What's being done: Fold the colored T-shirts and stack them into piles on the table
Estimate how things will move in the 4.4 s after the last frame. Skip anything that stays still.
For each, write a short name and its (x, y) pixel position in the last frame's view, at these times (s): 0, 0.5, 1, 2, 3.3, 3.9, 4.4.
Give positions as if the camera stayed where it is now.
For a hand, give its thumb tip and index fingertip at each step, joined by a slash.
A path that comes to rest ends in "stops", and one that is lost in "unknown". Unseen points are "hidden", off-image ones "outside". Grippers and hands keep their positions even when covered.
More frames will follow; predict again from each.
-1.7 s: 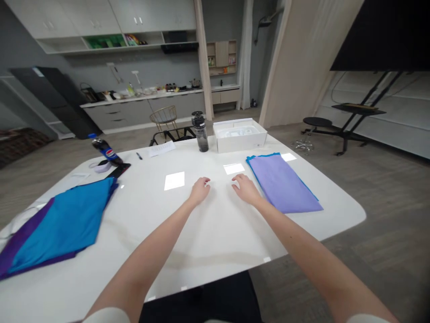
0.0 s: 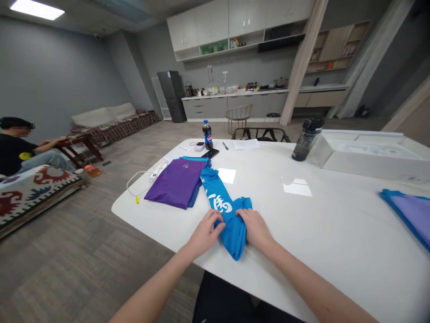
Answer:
bright blue T-shirt with white logos: (225, 211) (252, 216) (291, 226) (275, 235) (269, 231) (272, 234) (271, 225)
left hand: (224, 224)/(225, 222) (252, 189)/(243, 180) (298, 191)/(295, 187) unknown
right hand: (244, 222)/(236, 216) (281, 259)/(278, 255) (302, 294)/(304, 295) (281, 197)/(282, 189) (268, 202)/(268, 195) (265, 201)/(263, 201) (358, 202)/(350, 200)

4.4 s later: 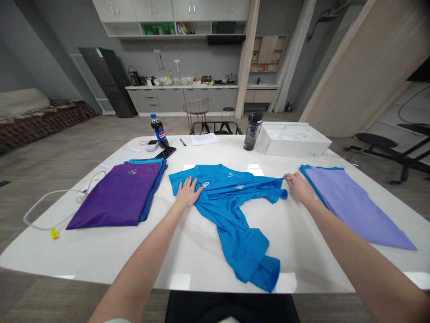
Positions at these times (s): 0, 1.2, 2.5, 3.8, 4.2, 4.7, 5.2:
bright blue T-shirt with white logos: (230, 214) (233, 196) (232, 184) (234, 204) (233, 206) (234, 227) (233, 220)
left hand: (202, 187)/(196, 178) (203, 167)/(199, 162) (231, 224)/(238, 222) (214, 260)/(210, 252) (215, 260)/(209, 235) (210, 184)/(210, 177) (218, 159)/(212, 157)
right hand: (287, 178)/(283, 177) (249, 170)/(251, 165) (254, 226)/(251, 218) (318, 253)/(311, 243) (302, 258)/(302, 254) (266, 186)/(267, 186) (235, 155)/(239, 156)

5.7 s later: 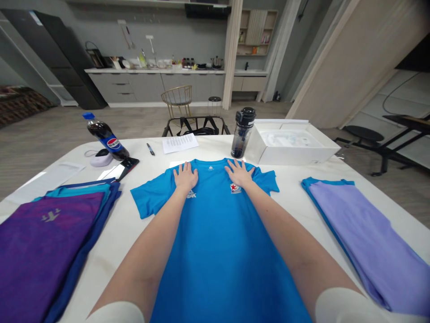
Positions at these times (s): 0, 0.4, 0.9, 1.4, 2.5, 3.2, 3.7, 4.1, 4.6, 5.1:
bright blue T-shirt with white logos: (218, 238) (218, 238) (218, 238) (218, 238) (226, 248) (225, 242) (228, 243) (224, 243) (216, 244) (209, 244)
left hand: (196, 169)/(190, 163) (193, 170)/(187, 164) (185, 189)/(176, 178) (185, 208)/(178, 194) (241, 178)/(242, 171) (234, 160)/(233, 157) (232, 158)/(234, 158) (222, 151)/(219, 151) (202, 192)/(195, 190) (185, 173)/(184, 172)
right hand: (227, 166)/(229, 160) (255, 178)/(262, 169) (271, 196)/(279, 185) (265, 208)/(273, 195) (274, 191)/(272, 187) (282, 179)/(286, 177) (285, 176)/(288, 182) (211, 165)/(215, 169) (222, 163)/(219, 158) (228, 156)/(228, 155)

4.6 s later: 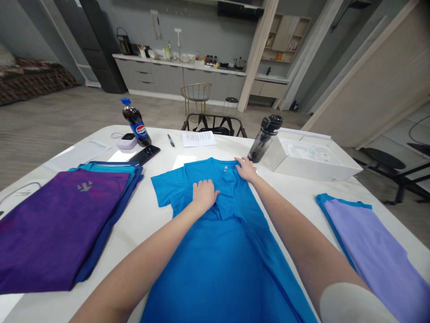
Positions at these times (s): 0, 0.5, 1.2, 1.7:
bright blue T-shirt with white logos: (218, 242) (212, 240) (216, 264) (212, 260)
left hand: (218, 190)/(211, 187) (205, 170)/(204, 168) (224, 204)/(224, 191) (259, 277)/(260, 266)
right hand: (238, 165)/(235, 159) (245, 159)/(244, 158) (246, 216)/(245, 206) outside/(298, 316)

